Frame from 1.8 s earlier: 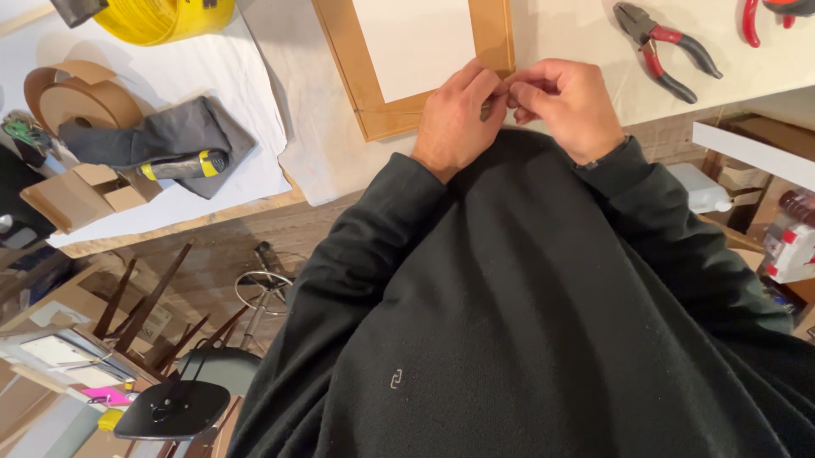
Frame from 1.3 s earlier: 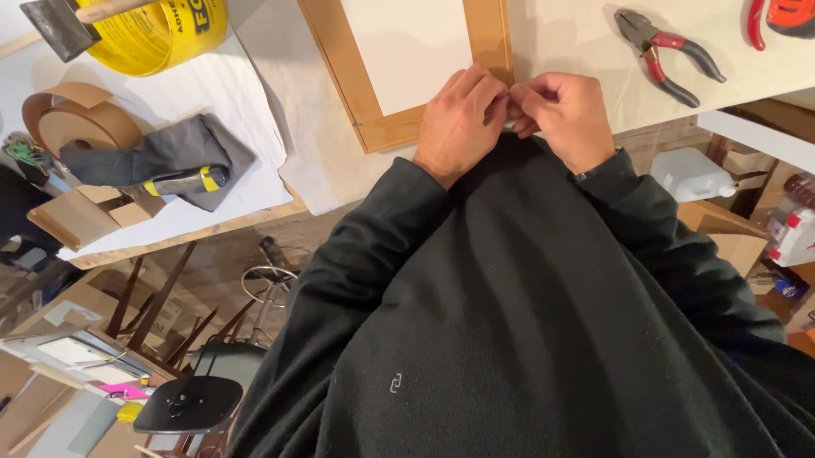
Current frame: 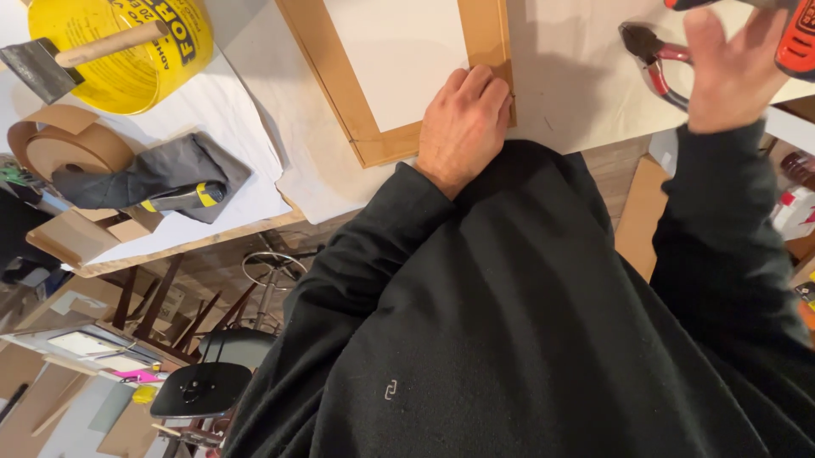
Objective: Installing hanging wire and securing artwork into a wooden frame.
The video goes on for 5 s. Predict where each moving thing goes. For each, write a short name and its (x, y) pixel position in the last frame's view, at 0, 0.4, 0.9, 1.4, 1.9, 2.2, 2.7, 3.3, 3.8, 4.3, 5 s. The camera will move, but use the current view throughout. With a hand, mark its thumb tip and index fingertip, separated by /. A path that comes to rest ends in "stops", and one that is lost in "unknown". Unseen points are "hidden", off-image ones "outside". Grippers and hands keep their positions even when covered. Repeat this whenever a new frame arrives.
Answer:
orange and black cordless drill: hidden (755, 74) (576, 183) (565, 183) (551, 182) (555, 179) (553, 179) (551, 177) (551, 177) (549, 174) (596, 172)
left hand: (501, 96)/(500, 95) (502, 93)/(497, 97) (504, 95)/(502, 97) (503, 95)/(499, 98) (500, 95)/(498, 98) (501, 96)/(496, 98) (500, 97)/(497, 97) (499, 97)/(496, 96) (497, 97)/(493, 98) (497, 102)/(496, 102) (480, 119)/(484, 99)

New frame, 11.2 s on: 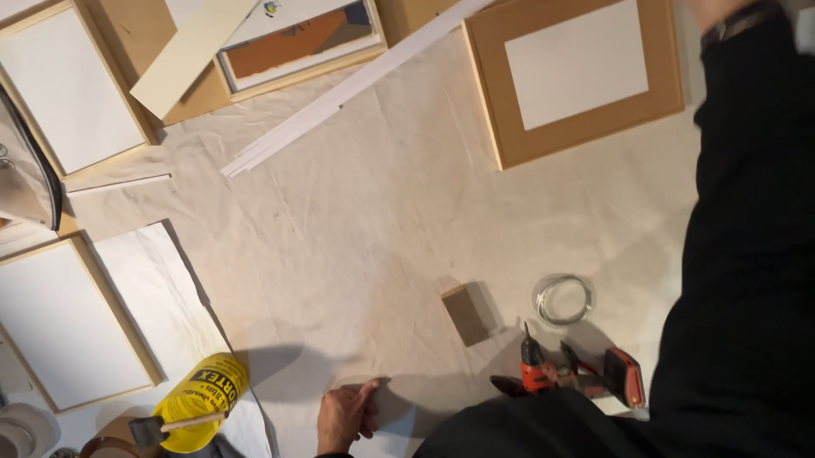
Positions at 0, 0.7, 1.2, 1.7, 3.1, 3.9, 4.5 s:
wooden frame with yellow fish artwork: (576, 66) (583, 98) (621, 119) (574, 243) outside (374, 446) (377, 449)
left hand: (377, 379)/(371, 418) (511, 202)/(483, 178) (526, 181)/(524, 164) (471, 309)/(449, 261) outside outside outside

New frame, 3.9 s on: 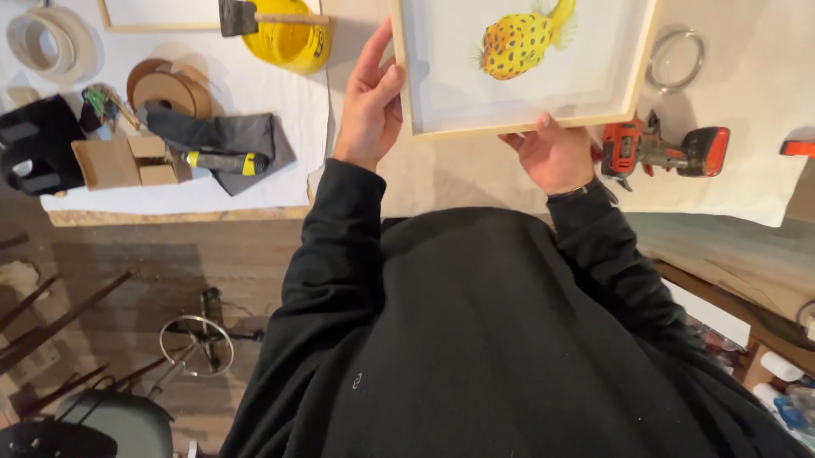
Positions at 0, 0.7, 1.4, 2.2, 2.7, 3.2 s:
wooden frame with yellow fish artwork: (525, 36) (484, 100) (456, 127) (413, 128) stops
left hand: (401, 77)/(392, 26) (384, 109)/(389, 85) (372, 152)/(371, 127) (359, 147)/(356, 129) (351, 150)/(346, 129) (369, 189)/(360, 155)
right hand: (544, 121)/(537, 90) (583, 103)/(570, 104) (532, 146)/(537, 122) (415, 127)/(401, 93) (381, 111)/(373, 81) (503, 158)/(516, 135)

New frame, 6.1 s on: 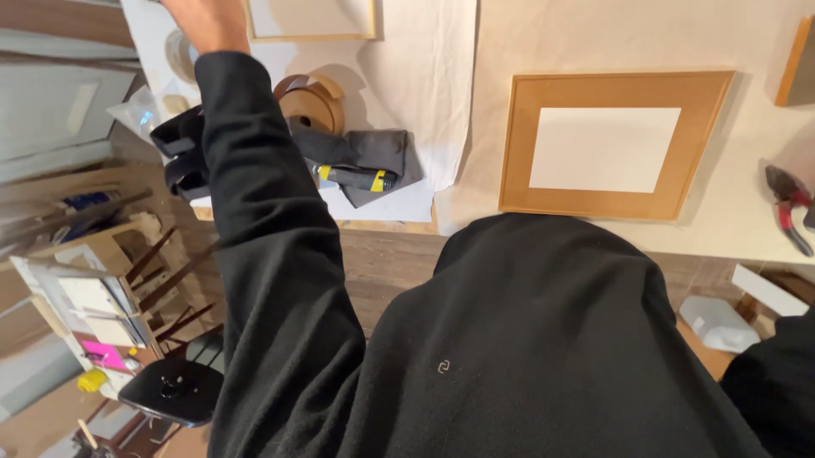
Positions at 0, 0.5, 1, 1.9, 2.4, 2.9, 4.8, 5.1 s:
orange and black cordless drill: outside outside outside outside (814, 179) outside outside outside
coil of silver hanging wire: hidden (759, 171) (613, 191) outside hidden hidden hidden hidden
left hand: outside outside (540, 181)/(521, 136) (504, 207)/(500, 170) (514, 205)/(507, 164) (511, 204)/(505, 161) (518, 208)/(522, 148) (526, 207)/(522, 146)

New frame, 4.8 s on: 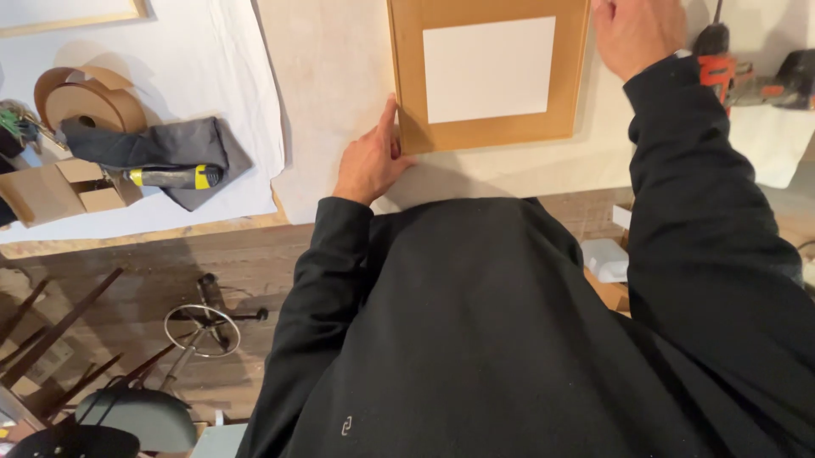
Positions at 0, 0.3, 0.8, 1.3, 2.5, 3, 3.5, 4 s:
coil of silver hanging wire: hidden hidden hidden hidden hidden (648, 88) (599, 123) (584, 150)
left hand: (405, 159)/(391, 93) (413, 156)/(389, 91) (422, 153)/(402, 91) (424, 149)/(406, 89) (483, 178)/(472, 139) (614, 162)/(582, 123) (561, 159)/(560, 136) (545, 166)/(555, 142)

